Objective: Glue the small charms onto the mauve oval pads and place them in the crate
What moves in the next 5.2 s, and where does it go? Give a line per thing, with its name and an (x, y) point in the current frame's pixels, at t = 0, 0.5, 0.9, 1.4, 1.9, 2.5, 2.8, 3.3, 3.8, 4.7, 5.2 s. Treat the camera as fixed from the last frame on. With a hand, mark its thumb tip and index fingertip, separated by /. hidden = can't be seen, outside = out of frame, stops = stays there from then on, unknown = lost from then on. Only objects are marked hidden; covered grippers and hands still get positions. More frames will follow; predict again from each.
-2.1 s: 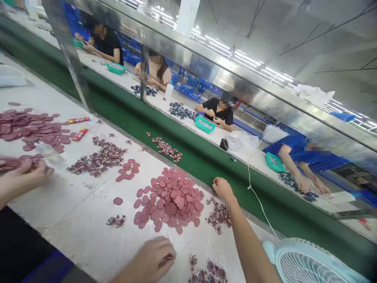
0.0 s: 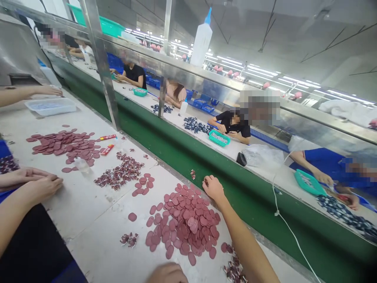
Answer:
bunch of small charms: (207, 183) (229, 206) (234, 209) (234, 236) (234, 236) (234, 236) hidden hidden hidden hidden hidden
small clump of charms: (193, 174) (193, 174) (193, 174) (193, 174) (193, 174) (234, 227) hidden hidden hidden hidden hidden
left hand: (176, 279)/(181, 269) outside outside outside outside outside outside outside/(176, 270) outside/(176, 265) stops
right hand: (202, 184)/(204, 180) (221, 212)/(224, 208) (233, 207)/(234, 202) (239, 219)/(241, 215) (232, 197)/(234, 194) (228, 219)/(230, 215) outside outside outside outside outside

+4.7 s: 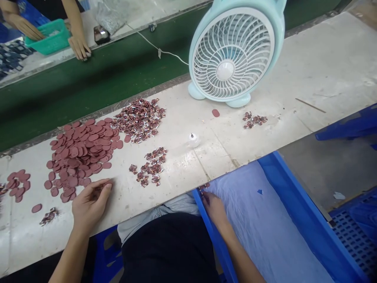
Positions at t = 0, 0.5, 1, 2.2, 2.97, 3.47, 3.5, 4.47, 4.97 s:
clear glue bottle: (191, 140) (191, 140) (191, 140) (190, 172) (190, 191) (183, 193) (183, 192) (191, 148) (199, 147)
mauve oval pad: hidden (96, 193) (87, 194) (117, 204) (118, 202) (120, 201) (120, 201) (111, 197) (111, 196)
left hand: (110, 186)/(107, 180) (110, 185)/(107, 180) (89, 189)/(87, 189) (113, 211)/(121, 196) (111, 209)/(125, 193) (113, 207)/(127, 192) (113, 206)/(128, 192) (107, 199)/(115, 188) (107, 197)/(115, 187)
right hand: (199, 199)/(201, 195) (199, 198)/(201, 194) (212, 196)/(211, 194) (148, 171)/(147, 173) (138, 196)/(148, 189) (121, 203)/(138, 194) (120, 204)/(136, 194) (149, 165)/(160, 164) (159, 164)/(167, 166)

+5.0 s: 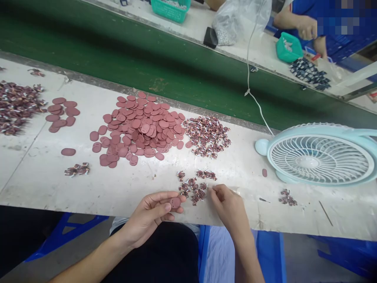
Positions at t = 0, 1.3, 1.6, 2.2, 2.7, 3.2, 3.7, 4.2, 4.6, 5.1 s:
clear glue bottle: (242, 194) (242, 194) (242, 194) (242, 194) (242, 194) (242, 194) (242, 194) (242, 194) (242, 194) (242, 212)
mauve oval pad: (175, 203) (192, 215) (192, 214) (197, 210) (246, 244) (213, 226) (210, 226) hidden hidden hidden
mauve oval pad: hidden hidden hidden hidden hidden hidden (154, 161) (170, 186) (189, 216) (196, 215)
small metallic charm: (210, 189) (197, 212) (198, 211) (203, 208) (246, 243) (213, 226) (210, 226) hidden hidden hidden
left hand: (174, 204)/(178, 194) (191, 218)/(188, 225) (192, 218)/(189, 224) (194, 214)/(195, 212) (171, 176)/(178, 172) (154, 165)/(156, 160) (152, 166)/(153, 161) unknown
right hand: (210, 189)/(212, 192) (194, 218)/(191, 211) (195, 217)/(193, 212) (200, 215)/(199, 206) (247, 246)/(245, 241) (211, 222)/(212, 220) (208, 221)/(209, 219) (235, 231)/(231, 230) (255, 192)/(240, 181) (252, 215)/(228, 206)

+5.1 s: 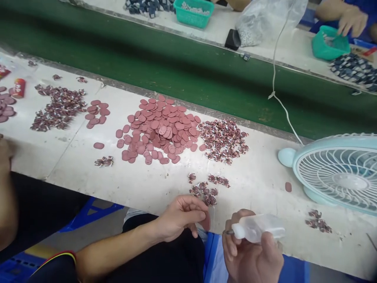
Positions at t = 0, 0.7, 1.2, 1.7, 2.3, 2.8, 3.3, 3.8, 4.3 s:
clear glue bottle: (258, 228) (231, 221) (235, 227) (262, 244) (255, 246) (249, 247) (252, 250) (260, 210) (260, 210)
mauve oval pad: (206, 221) (201, 227) (201, 231) (200, 220) (203, 221) (202, 220) (203, 219) (184, 197) (183, 201)
left hand: (208, 215)/(209, 211) (207, 221)/(212, 222) (208, 226)/(215, 229) (199, 227)/(207, 213) (200, 226)/(209, 213) (200, 224)/(209, 213) (200, 224)/(208, 210) (182, 200)/(188, 189) (181, 202)/(188, 193)
right hand: (269, 233)/(241, 218) (234, 224)/(214, 213) (237, 228)/(215, 216) (254, 247)/(236, 220) unknown

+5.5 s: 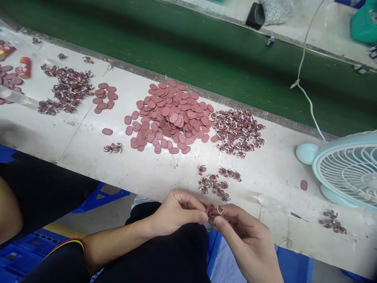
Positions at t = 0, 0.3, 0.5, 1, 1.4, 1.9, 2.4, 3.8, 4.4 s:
mauve oval pad: (211, 212) (212, 213) (212, 213) (214, 214) (217, 213) (253, 240) (274, 255) hidden hidden
small metallic charm: (218, 211) (219, 211) (219, 212) (220, 212) (224, 209) (256, 240) (275, 258) hidden hidden
handful of mauve oval pads: hidden hidden hidden hidden hidden (169, 149) (171, 158) (170, 161) (170, 161)
left hand: (212, 220)/(209, 220) (212, 220)/(211, 218) (212, 221)/(211, 219) (214, 222)/(211, 224) (215, 221)/(214, 215) (169, 161)/(176, 152) (174, 175)/(178, 153) unknown
right hand: (216, 217)/(213, 212) (217, 217)/(215, 215) (216, 219)/(214, 216) (218, 221)/(215, 213) (222, 218)/(222, 210) unknown

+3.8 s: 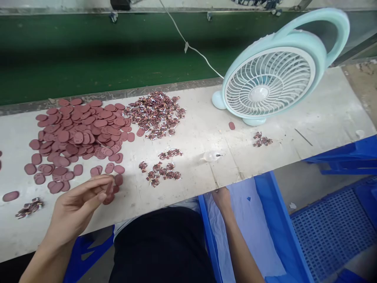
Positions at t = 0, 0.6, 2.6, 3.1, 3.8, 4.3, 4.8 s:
clear glue bottle: (211, 156) (211, 156) (216, 166) (212, 156) stops
mauve oval pad: hidden (147, 199) (143, 198) (128, 193) (151, 202) (151, 199) (153, 199)
small metallic charm: hidden hidden (158, 178) (158, 178) (161, 197) (161, 194) (163, 194)
right hand: (211, 183)/(213, 183) (220, 150)/(204, 150) (215, 167)/(194, 166) (175, 184)/(176, 175) (152, 203)/(156, 201) (152, 203)/(155, 201) (153, 200)/(158, 198)

